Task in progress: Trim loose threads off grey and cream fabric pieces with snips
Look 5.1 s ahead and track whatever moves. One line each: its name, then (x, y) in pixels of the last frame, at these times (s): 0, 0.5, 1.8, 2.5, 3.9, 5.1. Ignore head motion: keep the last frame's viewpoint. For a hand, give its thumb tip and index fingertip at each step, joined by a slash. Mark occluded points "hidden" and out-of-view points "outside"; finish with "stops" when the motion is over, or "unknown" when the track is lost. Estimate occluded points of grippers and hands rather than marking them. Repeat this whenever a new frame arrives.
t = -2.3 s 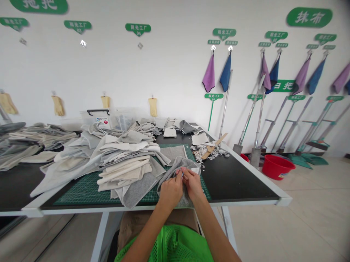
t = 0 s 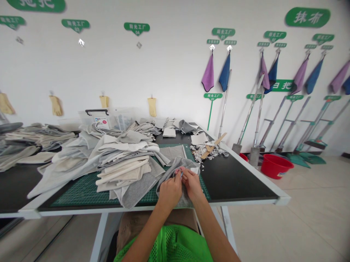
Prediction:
blue thread snips: (180, 173) (180, 174) (179, 175) (178, 171) (177, 170) (168, 162)
left hand: (179, 181)/(181, 171) (178, 180)/(181, 171) (179, 179)/(180, 172) (181, 175)/(180, 172) (180, 173)/(180, 168) (166, 171)/(166, 166)
right hand: (182, 168)/(181, 169) (182, 169)/(181, 169) (180, 169)/(179, 170) (179, 163)/(178, 163) (180, 165)/(180, 165) (188, 162)/(191, 155)

